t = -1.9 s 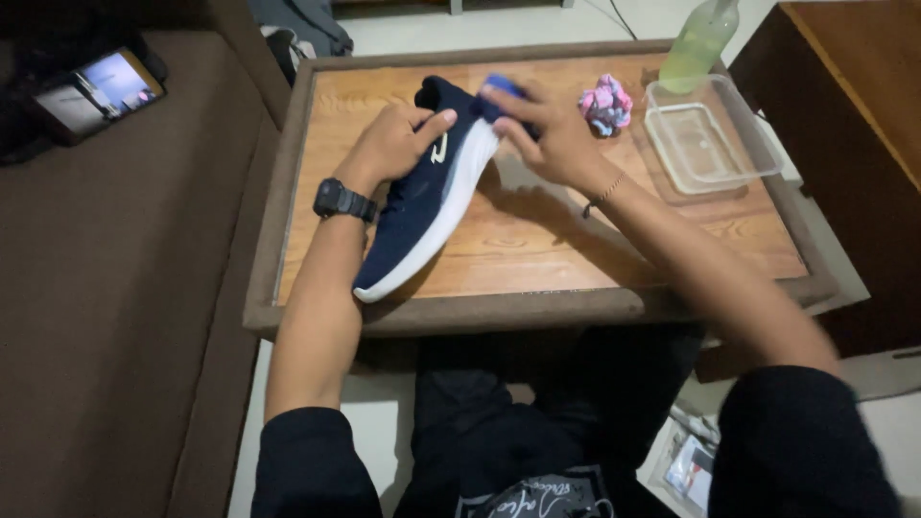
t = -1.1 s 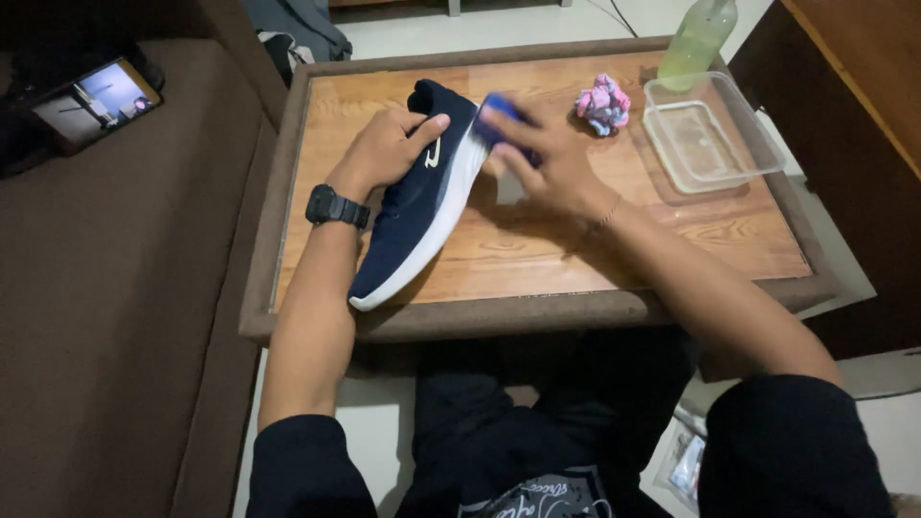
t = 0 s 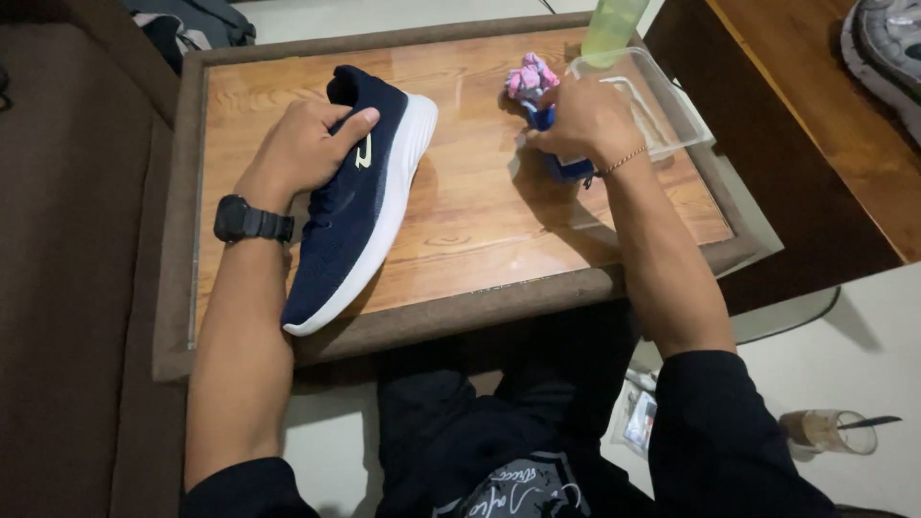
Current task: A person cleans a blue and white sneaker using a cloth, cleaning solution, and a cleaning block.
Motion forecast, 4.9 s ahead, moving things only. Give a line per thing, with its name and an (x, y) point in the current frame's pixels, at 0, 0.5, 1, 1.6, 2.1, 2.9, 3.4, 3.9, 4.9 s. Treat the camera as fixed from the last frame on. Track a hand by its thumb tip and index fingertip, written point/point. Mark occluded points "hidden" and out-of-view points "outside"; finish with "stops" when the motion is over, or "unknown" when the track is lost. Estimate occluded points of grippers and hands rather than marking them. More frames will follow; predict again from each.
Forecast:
navy and white sneaker: (360, 204) (356, 205) (346, 200) (337, 204) (333, 204) (338, 204) (339, 203) (342, 203) (346, 206)
blue cleaning block: (564, 150) (540, 156) stops
pink and blue cloth: (531, 81) (531, 81) (466, 68) (369, 164) (365, 151) (371, 157) (350, 236) (367, 224) (359, 204)
left hand: (367, 113)/(328, 155) (364, 119)/(332, 158) (351, 115)/(318, 157) (346, 114)/(313, 156) (349, 115)/(329, 154) (351, 116)/(344, 156) (354, 116)/(316, 164) (354, 118)/(315, 156) (351, 108)/(320, 159)
right hand: (535, 140)/(546, 109) (513, 82)/(504, 44) (467, 90)/(452, 62) (390, 192)/(362, 185) (392, 173)/(384, 137) (398, 179)/(371, 141) (392, 250)/(359, 233) (406, 249)/(387, 208) (388, 228)/(368, 199)

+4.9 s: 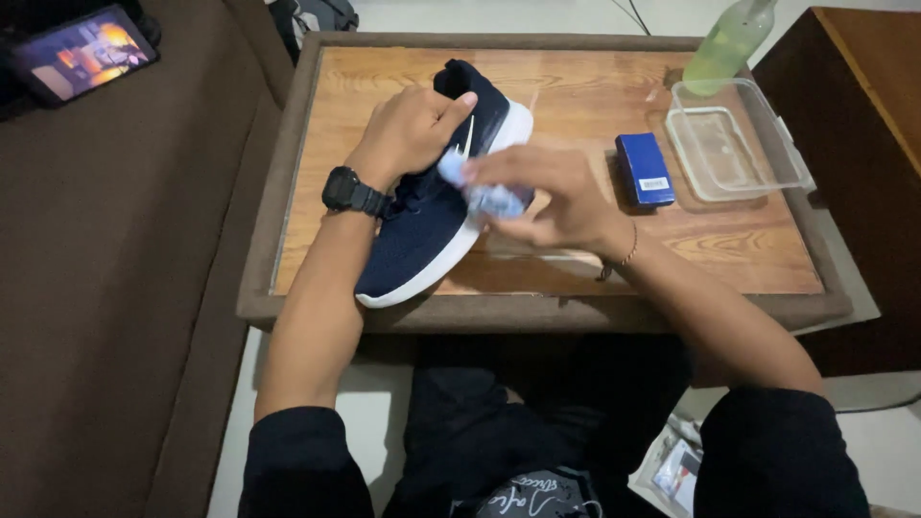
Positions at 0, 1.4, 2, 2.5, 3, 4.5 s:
pink and blue cloth: (486, 189) (503, 153) (533, 132) (509, 140) (532, 117) (532, 185)
right hand: (482, 218)/(473, 187) (511, 174)/(473, 151) (514, 157)/(514, 116) (537, 174)/(491, 108) (537, 138)/(534, 84) (542, 219)/(512, 173)

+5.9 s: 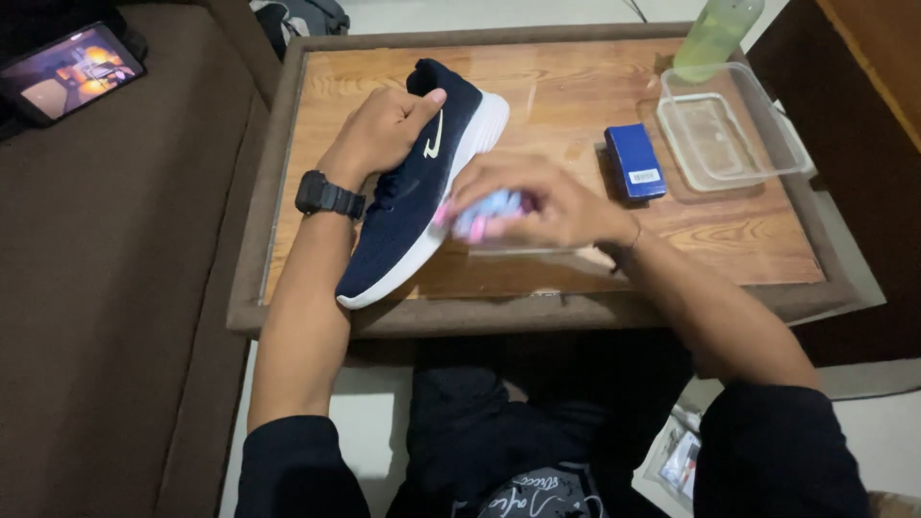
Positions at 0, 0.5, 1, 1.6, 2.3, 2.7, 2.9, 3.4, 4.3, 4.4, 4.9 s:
blue cleaning block: (635, 161) (635, 161) (635, 161) (635, 161) (635, 161) (635, 161) (635, 161) (684, 51) (719, 100) (721, 97) (747, 53)
pink and blue cloth: (482, 214) (503, 130) (503, 167) (476, 199) (582, 71) (594, 92) stops
right hand: (483, 230)/(454, 219) (499, 133)/(481, 105) (500, 186)/(479, 154) (462, 211)/(446, 181) (576, 80)/(581, 45) (591, 108)/(595, 54) (615, 140)/(625, 93) (658, 71)/(660, 33) (717, 126)/(716, 83) (715, 130)/(714, 80) (715, 80)/(735, 31)

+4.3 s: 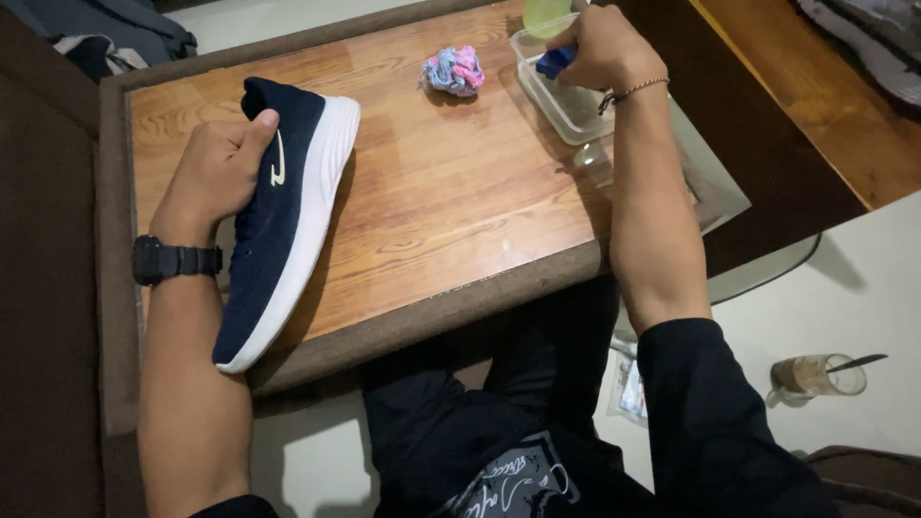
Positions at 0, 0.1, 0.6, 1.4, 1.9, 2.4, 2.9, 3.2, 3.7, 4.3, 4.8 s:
blue cleaning block: (555, 62) (556, 59) (560, 13) (336, 166) (327, 191) (316, 130) (329, 131) (331, 130) (338, 139) stops
right hand: (568, 86)/(555, 44) (567, 90)/(553, 42) (549, 42)/outside (331, 196)/(301, 159) (333, 222)/(283, 179) (324, 162)/(284, 122) (328, 156)/(295, 125) (340, 161)/(298, 143) (344, 172)/(305, 151) (348, 164)/(309, 136) (349, 168)/(305, 134)

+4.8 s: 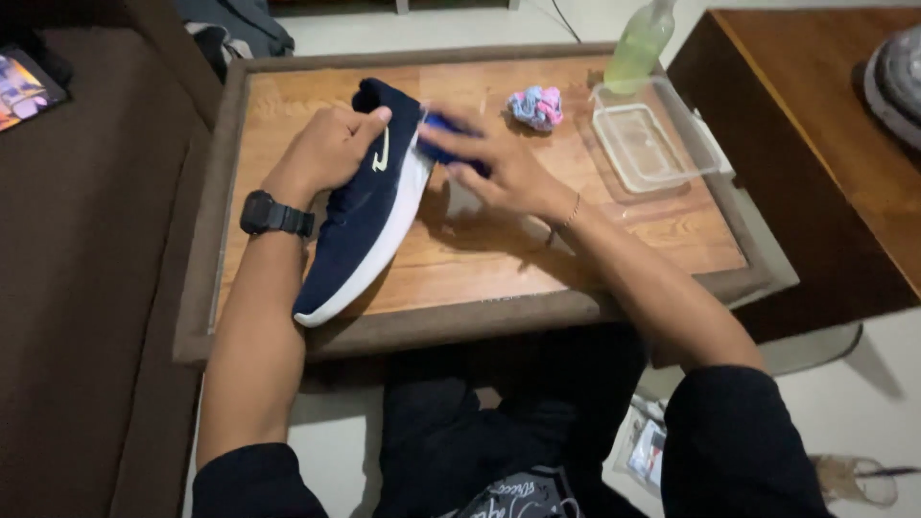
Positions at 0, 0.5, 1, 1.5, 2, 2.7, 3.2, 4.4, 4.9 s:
blue cleaning block: (452, 144) (449, 159) (452, 168) (446, 169) (455, 134) (451, 153) (437, 170) (439, 162) (449, 167)
left hand: (383, 115)/(348, 165) (383, 115)/(346, 165) (381, 115)/(349, 167) (380, 115)/(345, 167) (378, 116)/(341, 160) (386, 121)/(364, 168) (367, 122)/(338, 165) stops
right hand: (448, 172)/(419, 136) (447, 183)/(414, 152) (446, 190)/(414, 162) (447, 193)/(415, 163) (458, 161)/(432, 127) (455, 180)/(423, 145) (439, 197)/(405, 172) (448, 193)/(408, 164) (460, 197)/(420, 174)

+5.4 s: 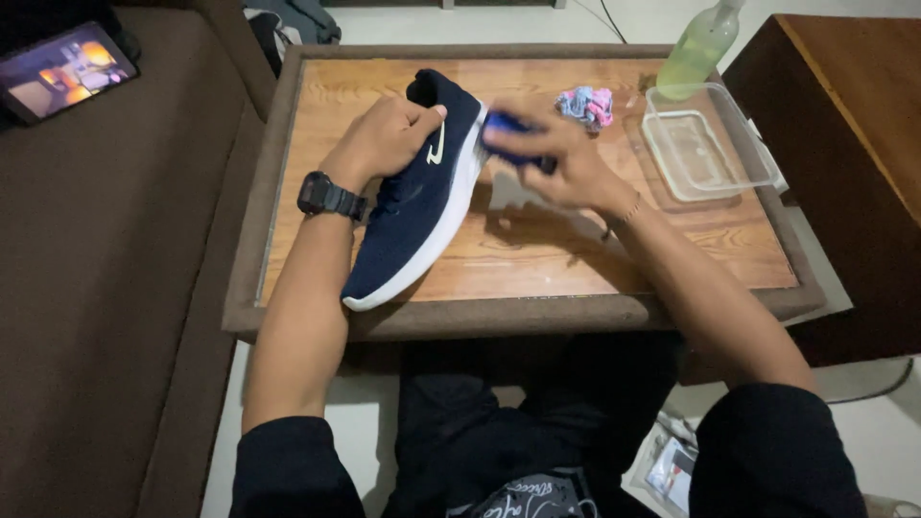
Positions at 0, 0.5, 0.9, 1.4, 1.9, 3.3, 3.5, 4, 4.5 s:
blue cleaning block: (517, 141) (528, 125) (505, 160) (513, 124) (523, 118) (600, 163) stops
pink and blue cloth: (586, 107) (586, 107) (586, 107) (586, 107) (586, 107) (572, 94) (512, 86) (490, 133) (484, 209)
right hand: (520, 169)/(481, 140) (530, 153)/(497, 123) (516, 188)/(475, 169) (515, 146)/(479, 122) (519, 142)/(485, 109) (563, 101)/(556, 80) (506, 103)/(494, 80) (492, 150)/(476, 134) (494, 222)/(477, 204)

